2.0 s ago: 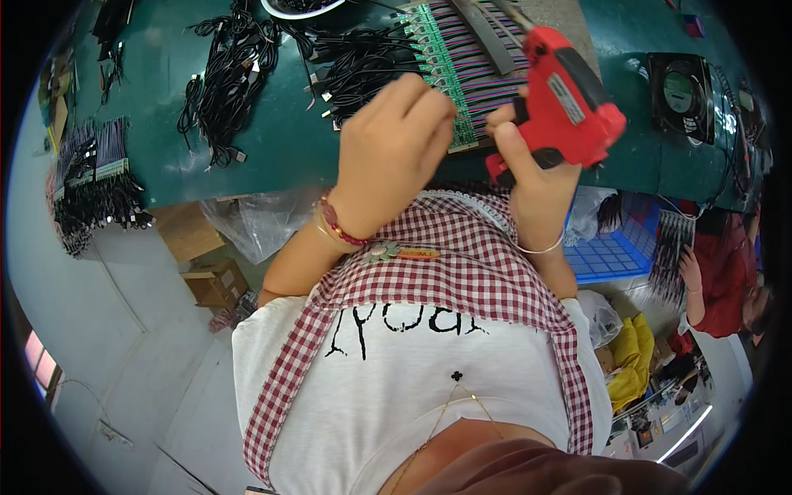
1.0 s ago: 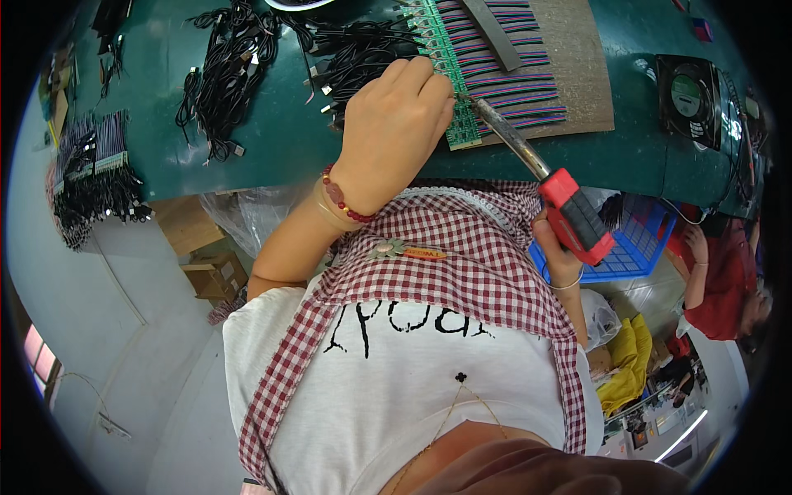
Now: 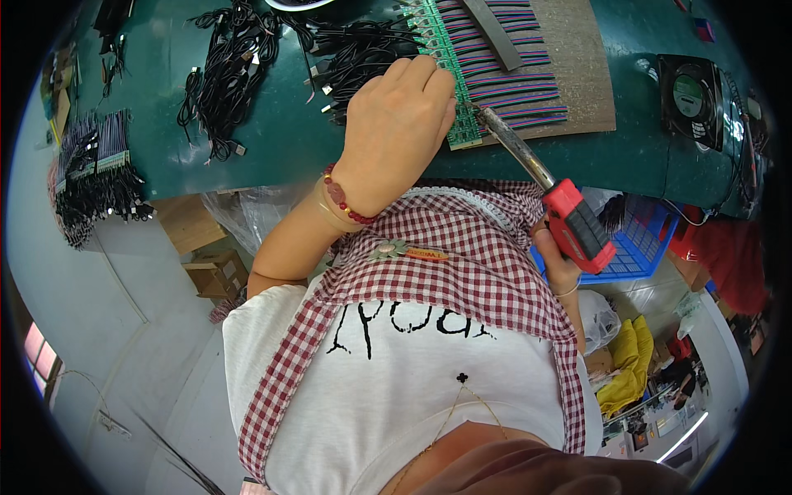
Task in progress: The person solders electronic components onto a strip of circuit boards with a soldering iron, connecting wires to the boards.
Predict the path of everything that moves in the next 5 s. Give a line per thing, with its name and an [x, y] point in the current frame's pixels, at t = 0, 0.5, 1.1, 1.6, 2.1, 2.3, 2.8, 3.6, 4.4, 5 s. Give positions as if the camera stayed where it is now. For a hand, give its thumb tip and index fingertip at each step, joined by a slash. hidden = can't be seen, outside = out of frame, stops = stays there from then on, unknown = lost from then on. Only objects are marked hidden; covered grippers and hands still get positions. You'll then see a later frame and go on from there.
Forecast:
red soldering gun: [569, 215] [574, 217] [597, 210] [620, 202] [572, 99] [560, 95] [566, 94] [568, 95] [614, 144] [581, 213]
coiled black USB cable: hidden hidden hidden [262, 70] [425, 140] [436, 150] [438, 147] [430, 154] hidden hidden
left hand: [445, 98]/[442, 96] [443, 97]/[441, 96] [358, 73]/[360, 65] [257, 56]/[264, 38] [453, 132]/[444, 125] [464, 144]/[456, 138] [470, 143]/[463, 142] [459, 136]/[458, 130] [449, 119]/[446, 113] [444, 115]/[442, 115]
right hand: [532, 235]/[541, 222] [537, 235]/[543, 221] [557, 224]/[571, 195] [578, 213]/[589, 179] [500, 129]/[505, 109] [499, 141]/[506, 120] [505, 137]/[511, 117] [505, 141]/[517, 99] [565, 170]/[575, 135] [545, 234]/[556, 213]

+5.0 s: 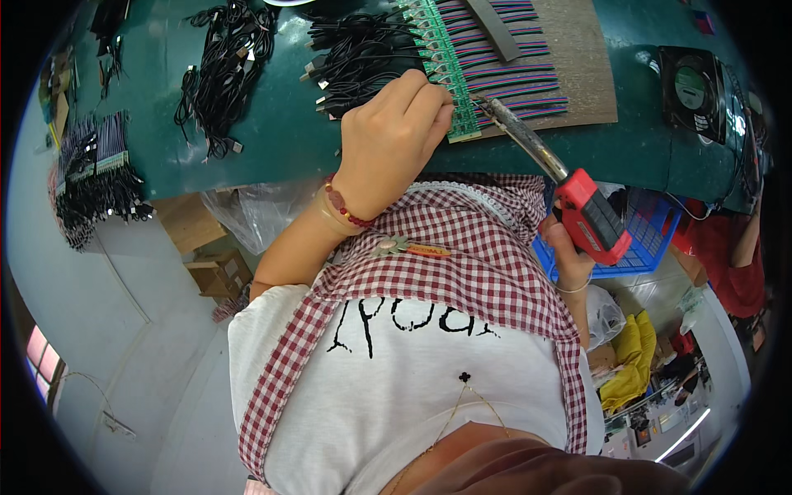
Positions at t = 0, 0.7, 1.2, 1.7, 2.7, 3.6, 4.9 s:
red soldering gun: [583, 207] [578, 215] [567, 214] [586, 216] [571, 218] [619, 204] [559, 101]
right hand: [546, 228]/[557, 207] [540, 234]/[549, 218] [533, 230]/[542, 217] [550, 229]/[558, 207] [537, 233]/[547, 221] [582, 219]/[587, 188] [474, 133]/[493, 94]

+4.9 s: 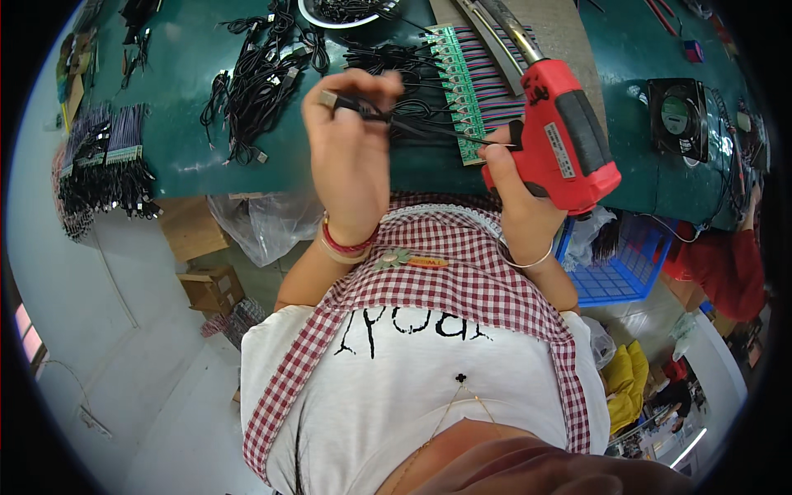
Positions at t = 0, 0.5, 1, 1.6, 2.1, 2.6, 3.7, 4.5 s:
red soldering gun: [558, 129] [576, 118] [564, 127] [585, 131] [608, 215] [571, 239] [563, 240] [576, 240]
coiled black USB cable: [390, 119] [415, 147] [436, 173] hidden hidden hidden hidden hidden
left hand: [359, 105]/[337, 73] [468, 174]/[465, 169] [467, 161]/[468, 165] [445, 150]/[451, 142] [460, 146]/[459, 139] [460, 143]/[461, 137] unknown
right hand: [486, 155]/[504, 123] [516, 149]/[534, 126] [504, 159]/[512, 140] [529, 155]/[534, 144] [569, 231]/[579, 204] [537, 258]/[545, 243] [531, 258]/[538, 245] [545, 258]/[550, 234]

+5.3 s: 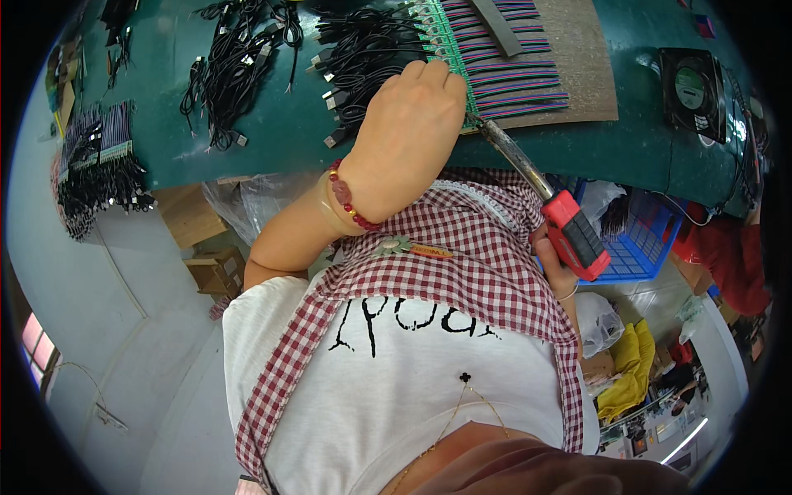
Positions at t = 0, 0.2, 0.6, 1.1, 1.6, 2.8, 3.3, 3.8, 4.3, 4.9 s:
red soldering gun: [567, 225] [582, 228] [569, 226] [583, 225] [722, 295] [727, 276] [688, 180] [564, 67] [572, 79] [567, 86]
coiled black USB cable: hidden hidden hidden hidden hidden [230, 22] [343, 73] [428, 139] [430, 142] [434, 134]
left hand: [449, 109]/[448, 101] [449, 110]/[448, 102] [449, 109]/[449, 101] [449, 109]/[446, 100] [440, 115]/[431, 103] [230, 20]/[221, 10] [384, 56]/[386, 59] [466, 127]/[461, 130] [468, 133]/[453, 142] [465, 137]/[462, 130]
right hand: [532, 242]/[541, 227] [542, 244]/[553, 222] [536, 242]/[543, 229] [547, 240]/[560, 209] [711, 274]/[719, 254] [720, 255]/[721, 234] [628, 162]/[651, 130] [490, 111]/[491, 89] [492, 124]/[497, 103] [493, 124]/[502, 102]

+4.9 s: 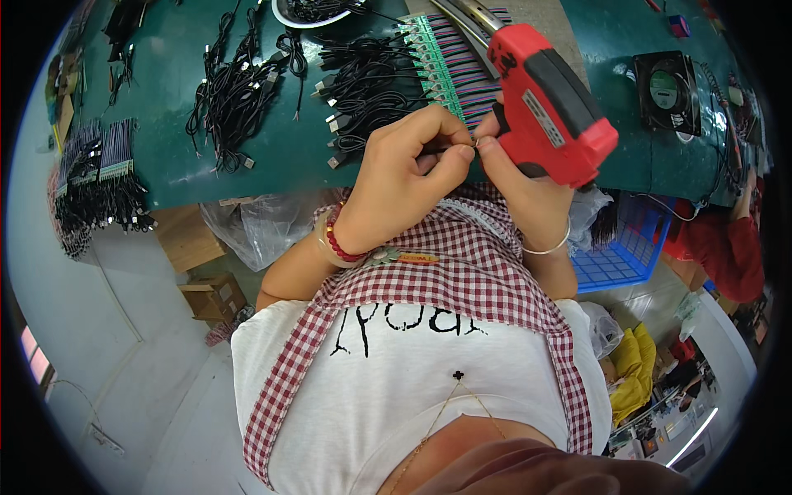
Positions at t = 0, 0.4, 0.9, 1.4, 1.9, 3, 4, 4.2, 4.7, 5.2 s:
red soldering gun: [547, 101] [544, 104] [544, 104] [590, 144] [570, 228] [556, 240] [562, 241] stops
left hand: [459, 154]/[457, 147] [455, 148]/[453, 139] [457, 153]/[454, 150] [442, 140]/[442, 134] [442, 144]/[441, 142] stops
right hand: [484, 140]/[491, 120] [488, 146]/[490, 132] [485, 145]/[499, 106] [540, 160]/[555, 133] [537, 250]/[546, 229] [524, 255]/[532, 243] stops

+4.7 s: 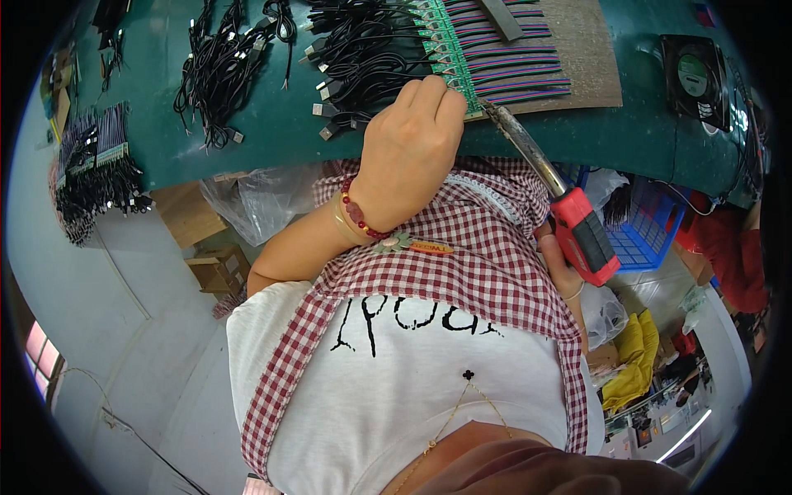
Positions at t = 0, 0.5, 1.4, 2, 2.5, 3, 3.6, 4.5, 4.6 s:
red soldering gun: [577, 225] [578, 226] [565, 225] [599, 219] [591, 24] outside [655, 21] [667, 38] [667, 40]
green circuit board strip with colored wires: [483, 51] [483, 51] [483, 51] [483, 51] [460, 44] [455, 55] [60, 184] [70, 158] [68, 160]
long flat metal bar: [502, 17] [502, 17] [502, 17] [502, 17] outside outside outside outside outside
left hand: [453, 115]/[452, 111] [450, 115]/[449, 111] [447, 112]/[447, 105] [441, 116]/[442, 104] outside [417, 3]/outside [39, 236]/[39, 217] [98, 156]/[99, 158] [97, 155]/[96, 159]
right hand: [538, 237]/[548, 225] [537, 238]/[547, 226] [530, 238]/[538, 228] [555, 234]/[562, 208] [567, 34]/[550, 9] outside [635, 27]/[619, 5] [643, 38]/[627, 15] [645, 41]/[629, 18]

